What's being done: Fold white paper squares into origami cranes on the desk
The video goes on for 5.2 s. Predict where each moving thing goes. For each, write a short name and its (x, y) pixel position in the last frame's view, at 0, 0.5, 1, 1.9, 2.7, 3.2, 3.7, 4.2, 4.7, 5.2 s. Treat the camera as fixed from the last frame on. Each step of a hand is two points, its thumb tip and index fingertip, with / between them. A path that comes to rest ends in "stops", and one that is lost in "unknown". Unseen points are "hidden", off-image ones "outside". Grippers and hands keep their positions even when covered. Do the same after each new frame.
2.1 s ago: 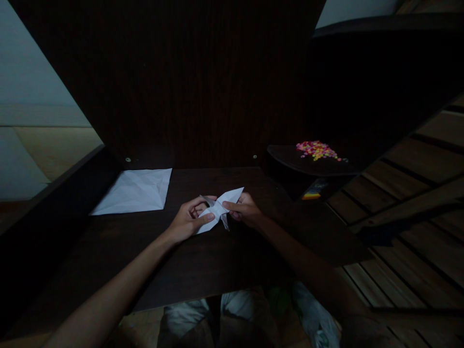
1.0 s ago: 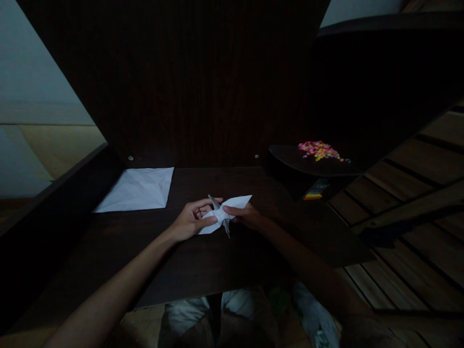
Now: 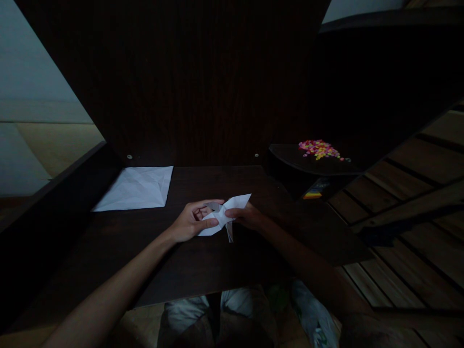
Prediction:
white origami crane: (223, 215) (223, 215) (223, 215) (222, 213) (214, 200) (215, 199) (216, 204) (217, 206) (216, 208) (214, 202)
left hand: (220, 223)/(224, 203) (219, 223)/(223, 203) (219, 222)/(223, 202) (217, 220)/(222, 200) (210, 203)/(208, 192) (208, 200)/(208, 196) (206, 204)/(208, 205) (208, 204)/(207, 207) (209, 204)/(206, 210) (207, 199)/(207, 198)
right hand: (226, 214)/(226, 211) (227, 212)/(227, 211) (227, 212)/(227, 210) (227, 206)/(226, 207) (236, 188)/(236, 200) (227, 198)/(226, 198) stops

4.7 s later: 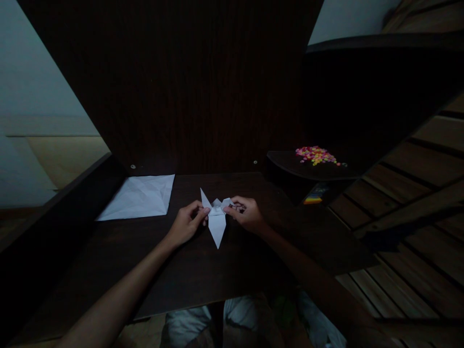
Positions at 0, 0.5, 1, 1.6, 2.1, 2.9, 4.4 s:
white origami crane: (217, 215) (215, 209) (242, 182) (248, 175) (246, 175) (246, 175) (209, 204)
left hand: (210, 211)/(207, 217) (207, 206)/(208, 205) (199, 204)/(200, 197) (197, 204)/(199, 199) (198, 206)/(201, 202) (186, 199)/(187, 195) (198, 205)/(202, 204)
right hand: (224, 209)/(225, 209) (226, 207)/(226, 208) (250, 183)/(250, 188) (253, 178)/(255, 179) (250, 180)/(251, 181) (248, 183)/(253, 183) (224, 211)/(218, 208)

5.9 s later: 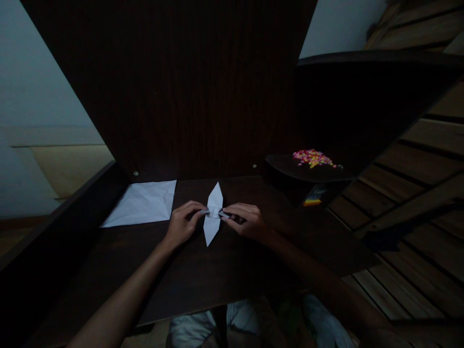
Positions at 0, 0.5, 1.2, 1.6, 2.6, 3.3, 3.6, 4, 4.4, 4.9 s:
white origami crane: (213, 214) (214, 215) (217, 213) (245, 183) (249, 178) stops
left hand: (203, 211)/(207, 212) (203, 212)/(208, 213) (207, 212)/(207, 205) (200, 209)/(202, 203) (176, 203)/(172, 198) (172, 205)/(166, 206) stops
right hand: (225, 219)/(222, 215) (230, 217)/(222, 220) (229, 212)/(228, 213) (253, 184)/(253, 184) (254, 184)/(256, 185) (255, 188)/(254, 188) (255, 192)/(253, 191) (252, 190)/(251, 186) stops

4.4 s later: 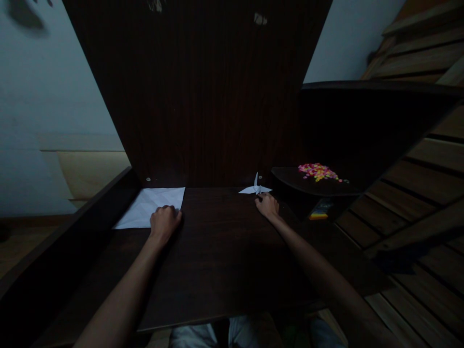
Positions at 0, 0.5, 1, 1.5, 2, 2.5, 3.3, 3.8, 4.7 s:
white paper square: (154, 207) (154, 207) (154, 207) (153, 202) (201, 208) (222, 214) (224, 213) (224, 213) (238, 252)
left hand: (180, 211)/(173, 215) (180, 210)/(173, 215) (176, 210)/(171, 215) (178, 205)/(176, 207) (180, 199)/(180, 202) (197, 206)/(193, 208) (199, 212)/(194, 200) (197, 213)/(196, 201) (223, 252)/(222, 253)
right hand: (257, 200)/(256, 196) (257, 200)/(256, 197) (258, 206)/(255, 205) (237, 215)/(232, 216) (240, 206)/(234, 201) (247, 207)/(248, 198) (254, 208)/(254, 200) (258, 203)/(260, 201) (249, 206)/(252, 207)

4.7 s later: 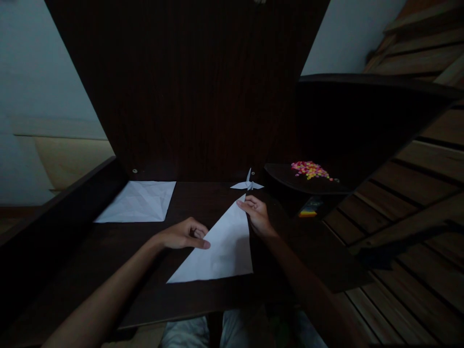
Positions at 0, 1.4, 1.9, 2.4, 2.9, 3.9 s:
white paper square: (223, 248) (215, 227) (211, 219) (211, 216) (208, 212) (211, 218)
left hand: (209, 248)/(208, 248) (212, 227)/(214, 215) (206, 216)/(205, 208) (204, 211)/(203, 207) (205, 212)/(201, 198) (213, 221)/(210, 208)
right hand: (238, 202)/(241, 203) (225, 216)/(223, 202) (225, 222)/(224, 207) (227, 216)/(227, 207) (232, 210)/(231, 205) (236, 204)/(236, 202)

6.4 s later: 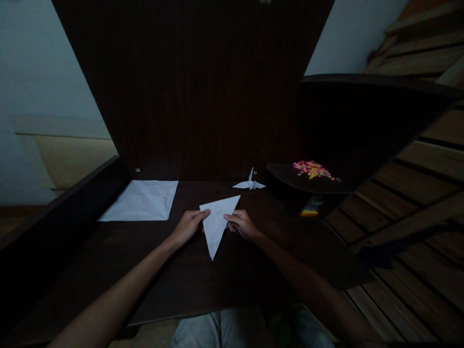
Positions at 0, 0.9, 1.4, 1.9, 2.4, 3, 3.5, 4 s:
white paper square: (216, 220) (222, 219) (227, 229) (217, 212) (220, 222) (219, 221) (217, 224) (215, 225)
left hand: (211, 211)/(211, 224) (213, 215)/(210, 216) (207, 215)/(216, 217) (208, 210)/(206, 208) (226, 234)/(224, 232) (225, 231)/(225, 237) (218, 220)/(221, 232) (212, 215)/(215, 224)
right hand: (224, 216)/(226, 224) (223, 220)/(222, 218) (238, 213)/(228, 221) (224, 220)/(225, 208) (230, 212)/(235, 206) (233, 209)/(235, 226) (232, 211)/(231, 223) (227, 214)/(228, 224)

